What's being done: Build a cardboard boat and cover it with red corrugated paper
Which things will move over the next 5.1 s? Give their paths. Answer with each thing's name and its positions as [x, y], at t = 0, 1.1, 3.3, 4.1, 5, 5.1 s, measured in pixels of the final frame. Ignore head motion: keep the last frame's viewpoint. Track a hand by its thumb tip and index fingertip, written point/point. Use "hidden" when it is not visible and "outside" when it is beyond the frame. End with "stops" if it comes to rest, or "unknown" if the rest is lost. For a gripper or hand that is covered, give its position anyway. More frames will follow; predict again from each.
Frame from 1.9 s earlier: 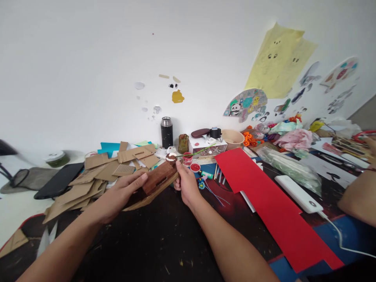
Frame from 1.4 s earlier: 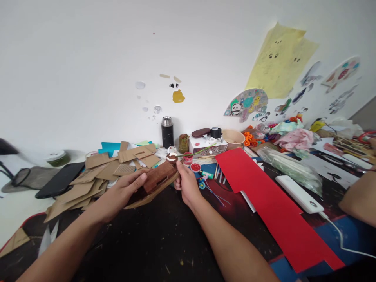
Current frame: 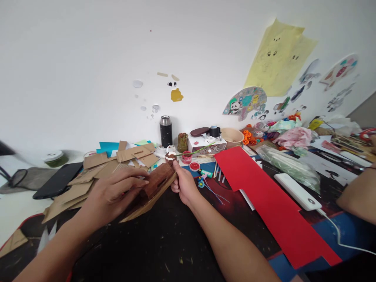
brown cardboard boat: [154, 188] [154, 187] [153, 184] [149, 191] [132, 166] [132, 166]
left hand: [140, 183]/[147, 187] [139, 183]/[146, 186] [148, 176]/[151, 170] unknown
right hand: [173, 159]/[176, 175] [173, 159]/[176, 175] [172, 160]/[175, 172] [169, 161]/[171, 175] [154, 175]/[153, 172] [152, 178]/[153, 172]

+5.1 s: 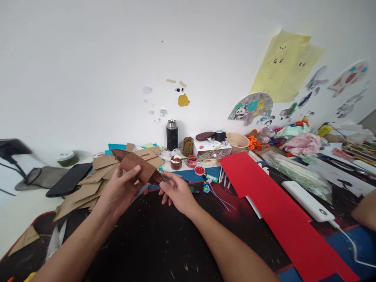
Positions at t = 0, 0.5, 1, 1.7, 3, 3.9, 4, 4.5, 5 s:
brown cardboard boat: [140, 168] [144, 170] [149, 171] [153, 172] [155, 171] [156, 172] [156, 172] [155, 172] [147, 182]
left hand: [144, 165]/[137, 160] [120, 152]/[128, 157] [137, 164]/[137, 161] [141, 167]/[141, 164] [129, 164]/[137, 165] [132, 166]/[137, 163] [132, 165]/[138, 162] [134, 167]/[138, 164] [99, 153]/[110, 151]
right hand: [159, 181]/[159, 175] [166, 173]/[165, 178] [173, 168]/[171, 175] [178, 165]/[175, 172] [182, 162]/[178, 169] [182, 162]/[177, 168] [182, 162]/[177, 168] [182, 162]/[177, 169] [174, 168]/[171, 175]

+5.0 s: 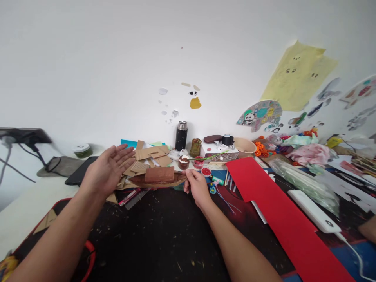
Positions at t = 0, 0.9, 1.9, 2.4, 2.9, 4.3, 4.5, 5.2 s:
brown cardboard boat: [159, 178] [156, 158] [141, 156] [142, 158] [145, 155] stops
left hand: [118, 148]/[127, 146] [101, 147]/[104, 143] [105, 148]/[104, 144] [109, 150]/[109, 144] [113, 148]/[112, 147] [175, 226]/[178, 220] [174, 235]/[179, 224] [169, 242]/[181, 227]
right hand: [185, 167]/[180, 174] [177, 154]/[176, 161] [154, 161]/[154, 162] [154, 168]/[154, 167] [155, 170]/[154, 177] [184, 180]/[182, 193] [185, 187]/[184, 192] [187, 190]/[185, 184]

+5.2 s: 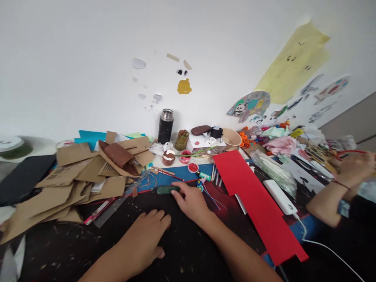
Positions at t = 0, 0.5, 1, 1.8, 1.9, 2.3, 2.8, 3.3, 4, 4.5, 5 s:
red corrugated paper sheet: [254, 201] [254, 201] [254, 199] [251, 195] [251, 195] [252, 194] [255, 200] [258, 199] [252, 200] [242, 196] [241, 199]
left hand: [156, 252]/[168, 232] [155, 242]/[166, 233] [156, 239]/[166, 232] [155, 240]/[166, 230] [155, 239]/[167, 231] [156, 238]/[167, 230] [158, 245]/[168, 232] [157, 244]/[167, 232] [161, 246]/[168, 231] [162, 248]/[169, 230] [116, 171]/[115, 161]
right hand: [174, 191]/[170, 184] [194, 185]/[190, 187] [235, 200]/[229, 200] [235, 187]/[232, 193] [236, 186]/[233, 192] [233, 180]/[232, 188] [233, 186]/[235, 191] [240, 188]/[242, 196] [236, 195]/[239, 205] [222, 190]/[219, 200] [161, 168]/[160, 180]

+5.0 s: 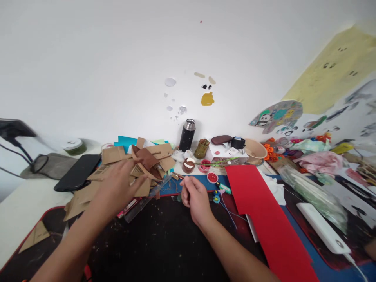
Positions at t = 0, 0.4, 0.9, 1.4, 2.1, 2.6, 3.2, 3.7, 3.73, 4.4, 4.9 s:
brown cardboard boat: [146, 162] [146, 161] [143, 160] [158, 168] [155, 166] [169, 172] [176, 173] [181, 183] [181, 183] [183, 184] [180, 181]
left hand: [147, 173]/[145, 163] [138, 166]/[136, 154] [134, 161]/[132, 150] unknown
right hand: [186, 175]/[182, 186] [161, 165]/[159, 170] [146, 158]/[152, 169] [173, 170]/[176, 180] [191, 171]/[184, 175] [195, 172]/[186, 174] [197, 171]/[192, 179] [193, 173]/[192, 181] stops

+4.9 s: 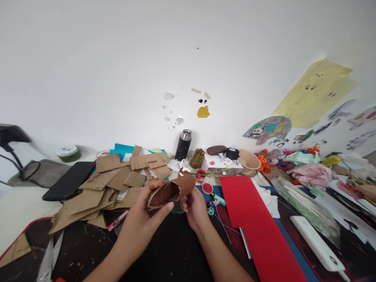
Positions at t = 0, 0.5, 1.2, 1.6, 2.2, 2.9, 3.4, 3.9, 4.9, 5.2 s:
brown cardboard boat: [174, 191] [171, 182] [169, 182] [170, 182] [177, 191] [172, 206] [156, 190] [152, 184] stops
left hand: [175, 202]/[164, 184] [159, 183]/[156, 178] [150, 178]/[155, 178] [155, 180]/[156, 179] [173, 202]/[169, 183] [170, 196]/[175, 193] [150, 184]/[159, 183] [147, 185]/[154, 181] [147, 186]/[155, 178] [147, 186]/[155, 181]
right hand: [187, 183]/[187, 193] [191, 179]/[185, 189] [192, 180]/[187, 191] [192, 179]/[188, 192] [192, 179]/[189, 194] [190, 180]/[186, 193] [190, 181]/[177, 187] [179, 187]/[170, 192] [176, 189]/[169, 195] [175, 190]/[168, 195]

